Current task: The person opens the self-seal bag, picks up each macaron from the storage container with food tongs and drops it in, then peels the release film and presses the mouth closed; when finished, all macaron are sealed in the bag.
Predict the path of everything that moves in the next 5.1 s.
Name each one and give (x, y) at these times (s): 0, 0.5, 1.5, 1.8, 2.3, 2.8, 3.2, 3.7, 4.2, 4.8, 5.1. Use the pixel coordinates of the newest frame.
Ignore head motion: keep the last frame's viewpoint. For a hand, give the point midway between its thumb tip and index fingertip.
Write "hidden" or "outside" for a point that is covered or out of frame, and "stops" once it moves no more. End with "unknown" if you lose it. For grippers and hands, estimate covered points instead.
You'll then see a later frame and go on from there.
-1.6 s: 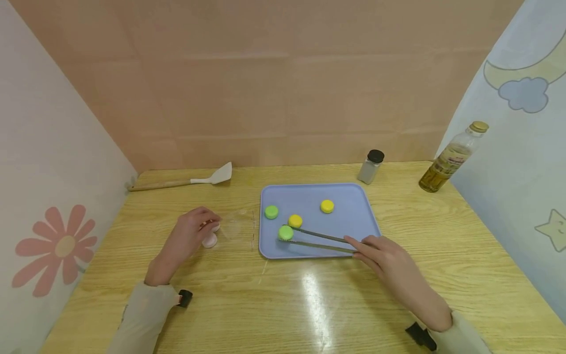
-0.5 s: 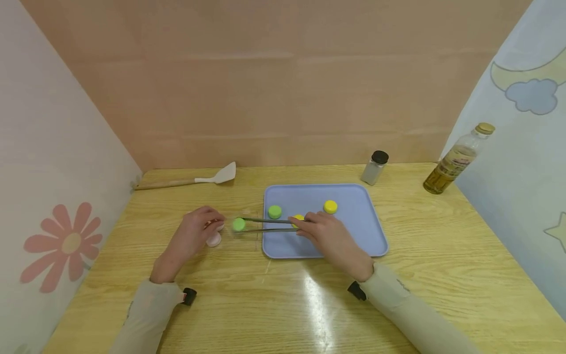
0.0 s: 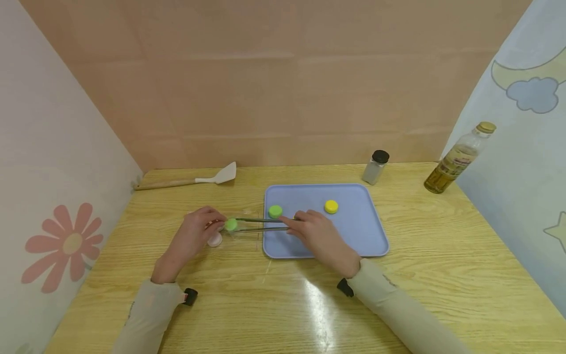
metal food tongs: (279, 225) (275, 224) (294, 230) (318, 231) (354, 238) (356, 241) (349, 239) (346, 236) (346, 236) (324, 233) (309, 231)
yellow macaron: (299, 221) (299, 221) (299, 221) (299, 221) (299, 221) (299, 221) (299, 221) (298, 222) (297, 222) (274, 223) (260, 226)
right hand: (286, 229) (283, 228) (311, 235) (337, 238) (375, 247) (377, 251) (370, 248) (363, 244) (363, 244) (340, 240) (326, 238)

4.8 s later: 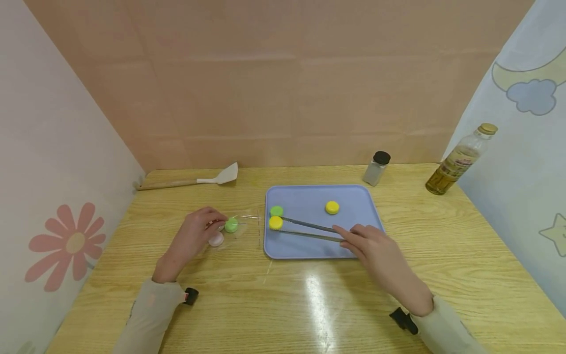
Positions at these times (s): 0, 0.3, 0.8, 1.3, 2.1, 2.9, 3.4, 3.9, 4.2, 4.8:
metal food tongs: (325, 233) (310, 231) (294, 232) (280, 234) (275, 235) (299, 230) (326, 231) (341, 230) (341, 230) (326, 224)
yellow macaron: (275, 223) (261, 226) (245, 231) (232, 236) stops
right hand: (341, 240) (327, 238) (307, 237) (294, 237) (292, 238) (318, 235) (345, 237) (360, 237) (358, 236) (341, 230)

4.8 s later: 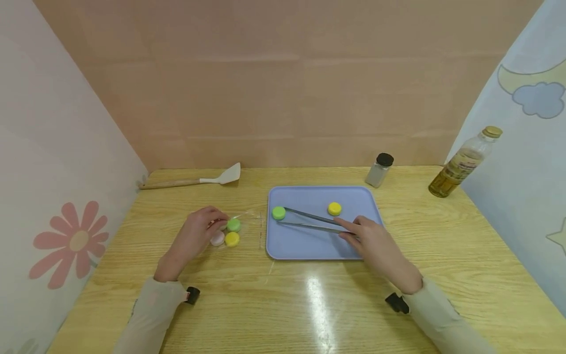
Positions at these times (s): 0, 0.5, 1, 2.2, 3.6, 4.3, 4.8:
metal food tongs: (328, 225) (325, 224) (326, 222) (298, 229) (292, 228) (310, 229) (338, 238)
green macaron: (279, 212) (278, 212) (279, 210) (253, 224) (247, 224) stops
right hand: (343, 231) (337, 229) (339, 227) (314, 234) (306, 232) (325, 234) (358, 245)

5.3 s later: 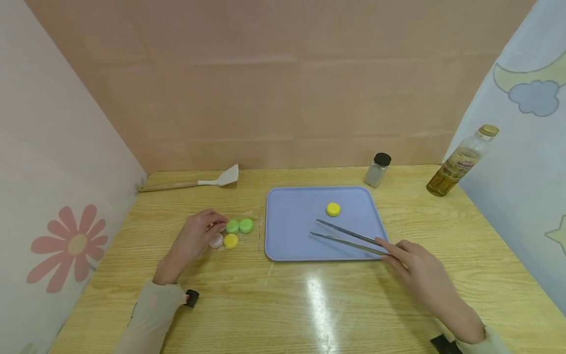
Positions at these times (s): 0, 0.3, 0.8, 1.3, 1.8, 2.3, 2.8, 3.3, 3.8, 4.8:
metal food tongs: (364, 243) (379, 244) (393, 241) (386, 234) (379, 230) (378, 230) (371, 227) (343, 232) (312, 235) (292, 240)
yellow macaron: (333, 209) (333, 209) (333, 209) (333, 209) (332, 208) (331, 210) (321, 209) (292, 219) (263, 229) (244, 238)
right hand: (386, 254) (401, 256) (415, 253) (407, 243) (395, 237) (395, 236) (389, 236) (361, 238) (329, 240) (306, 244)

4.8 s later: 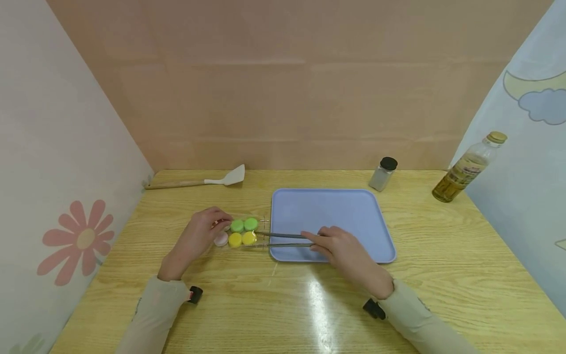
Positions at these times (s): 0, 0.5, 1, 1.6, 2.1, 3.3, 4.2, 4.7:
metal food tongs: (296, 241) (296, 242) (308, 242) (349, 237) (409, 236) (449, 245) (453, 252) (453, 252)
right hand: (310, 245) (311, 246) (325, 247) (370, 246) (432, 249) (473, 257) (416, 250) (323, 277)

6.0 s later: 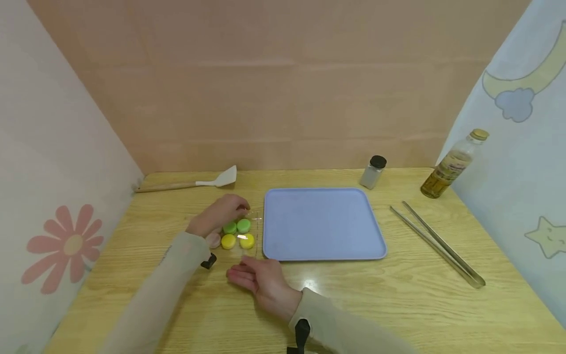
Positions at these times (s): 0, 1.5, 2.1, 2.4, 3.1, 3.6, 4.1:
clear self-seal bag: (234, 235) (246, 244) (270, 244) (280, 249) (305, 263) (306, 269) (303, 268)
green macaron: (230, 228) (242, 235) (259, 243) (268, 250) (294, 273) (301, 272) (301, 271)
green macaron: (243, 226) (245, 227) (258, 235) (267, 242) (290, 265) (289, 273) (288, 271)
yellow macaron: (228, 241) (251, 248) (275, 251) (283, 249) (310, 268) (303, 287) (299, 285)
yellow macaron: (247, 240) (255, 238) (279, 244) (291, 256) (320, 273) (320, 279) (320, 278)
pink macaron: (214, 241) (246, 256) hidden hidden hidden hidden hidden
left hand: (251, 212) (243, 210) (243, 215) (249, 221) (266, 247) (273, 256) (274, 248)
right hand: (242, 263) (265, 266) (304, 253) (326, 249) (352, 252) stops

